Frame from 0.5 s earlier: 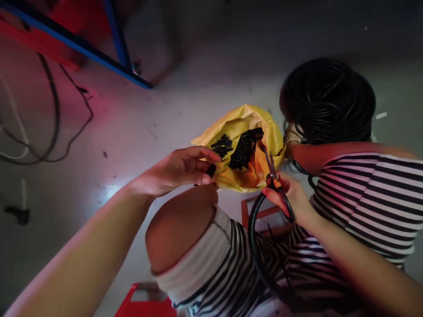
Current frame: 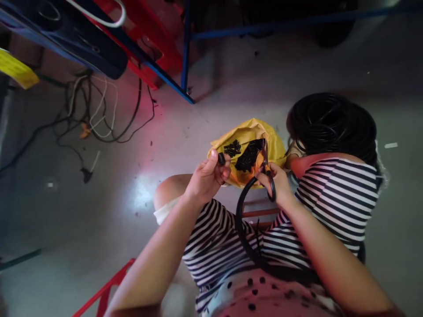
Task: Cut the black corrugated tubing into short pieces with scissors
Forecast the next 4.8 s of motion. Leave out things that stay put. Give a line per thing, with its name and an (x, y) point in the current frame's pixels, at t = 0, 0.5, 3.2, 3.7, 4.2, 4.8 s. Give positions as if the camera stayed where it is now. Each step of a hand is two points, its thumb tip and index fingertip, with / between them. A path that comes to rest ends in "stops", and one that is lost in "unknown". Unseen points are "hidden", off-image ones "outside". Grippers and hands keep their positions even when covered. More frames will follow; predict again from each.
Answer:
orange and black scissors: (267, 167) (267, 161) (248, 175) (252, 173) stops
long black corrugated tubing: (239, 222) (241, 220) (250, 215) (253, 213) (254, 216) (254, 217)
left hand: (218, 147)/(229, 159) (237, 160)/(247, 169) (254, 185)/(251, 174) (256, 181)/(256, 173) (254, 181)/(256, 174) (258, 178)/(254, 175)
right hand: (254, 174)/(261, 173) (254, 169)/(261, 167) (246, 185)/(246, 178) unknown

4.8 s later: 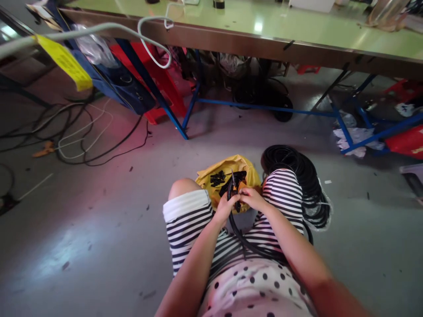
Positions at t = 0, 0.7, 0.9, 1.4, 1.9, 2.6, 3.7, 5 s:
orange and black scissors: (236, 192) (240, 192) (243, 192) (250, 189) (253, 181) (251, 172) (239, 193) (242, 192)
long black corrugated tubing: (236, 231) (238, 228) (239, 228) (227, 240) (210, 256) (226, 224) (219, 236) (221, 239)
left hand: (240, 194)/(237, 194) (232, 188)/(238, 194) (232, 190)/(234, 194) unknown
right hand: (236, 196)/(239, 200) (234, 201)/(238, 197) (237, 199)/(240, 194) (243, 201)/(244, 194) (245, 187)/(248, 186) (240, 175)/(246, 174) (231, 200)/(236, 199) (232, 194)/(237, 196)

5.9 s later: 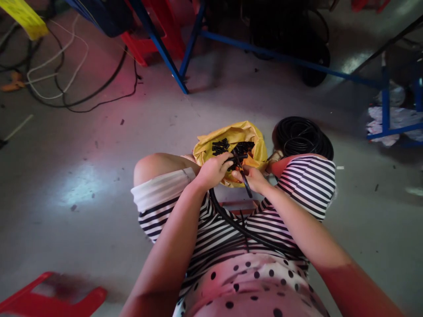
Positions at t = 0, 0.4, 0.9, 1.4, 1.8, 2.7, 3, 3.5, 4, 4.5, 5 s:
orange and black scissors: (242, 171) (242, 171) (243, 172) (242, 171) (242, 172) (244, 170) (250, 157) (265, 149) (267, 150) (249, 162) (251, 163)
long black corrugated tubing: (222, 213) (223, 212) (220, 213) (221, 212) (220, 212) (218, 215) (219, 217) (243, 210) (236, 209) (234, 207) (233, 212)
left hand: (231, 162)/(235, 159) (229, 160)/(231, 158) (231, 167)/(235, 168) (230, 163)/(232, 162) (230, 165)/(232, 165) (232, 166)/(230, 171) (242, 172)/(241, 169) (247, 169)/(246, 173) (236, 155)/(235, 153) (225, 149)/(227, 144) (232, 154)/(234, 148)
right hand: (231, 174)/(238, 176) (232, 172)/(240, 177) (231, 173)/(237, 176) (230, 173)/(239, 177) (232, 174)/(240, 178) (232, 174)/(243, 176) (237, 163)/(243, 166) (252, 152)/(255, 153) (256, 149)/(260, 155) (239, 168)/(245, 170) (240, 166)/(244, 168)

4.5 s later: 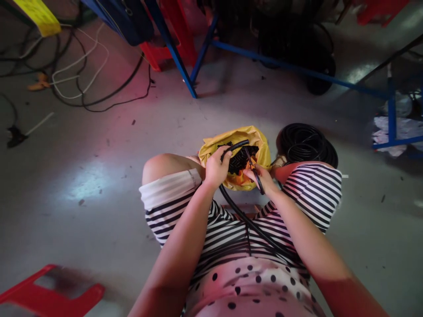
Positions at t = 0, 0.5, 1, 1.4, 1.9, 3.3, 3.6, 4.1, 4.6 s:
left hand: (230, 152)/(232, 148) (237, 157)/(239, 152) (238, 157)/(240, 153) (239, 158)/(242, 154) (238, 158)/(241, 154) (236, 158)/(236, 160) (237, 161)/(238, 161) (240, 167)/(243, 166) (238, 165)/(239, 166)

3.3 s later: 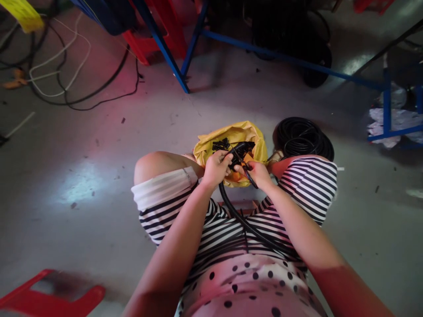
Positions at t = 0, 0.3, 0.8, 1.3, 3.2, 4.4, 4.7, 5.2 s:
left hand: (232, 155)/(231, 156) (233, 158)/(234, 158) (235, 163)/(239, 162) (234, 162)/(235, 162) (226, 152)/(226, 152) (230, 154)/(229, 153) stops

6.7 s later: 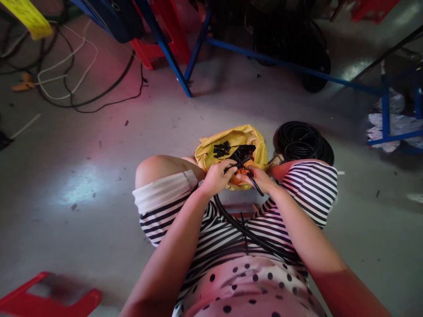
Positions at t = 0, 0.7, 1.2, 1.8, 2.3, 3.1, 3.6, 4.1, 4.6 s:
orange and black scissors: (247, 173) (246, 171) (247, 168) (260, 157) (257, 159) (250, 166) stops
long black corrugated tubing: (227, 215) (226, 215) (226, 215) (236, 209) (236, 204) (235, 211) stops
left hand: (236, 169)/(238, 166) (234, 163)/(233, 161) (236, 165)/(234, 163) (246, 169)/(244, 173) (231, 151)/(227, 153) (234, 158)/(235, 157) stops
right hand: (236, 177)/(246, 178) (237, 177)/(249, 178) (237, 173)/(250, 176) (249, 159)/(254, 162) (246, 160)/(250, 166) (239, 169)/(245, 173) stops

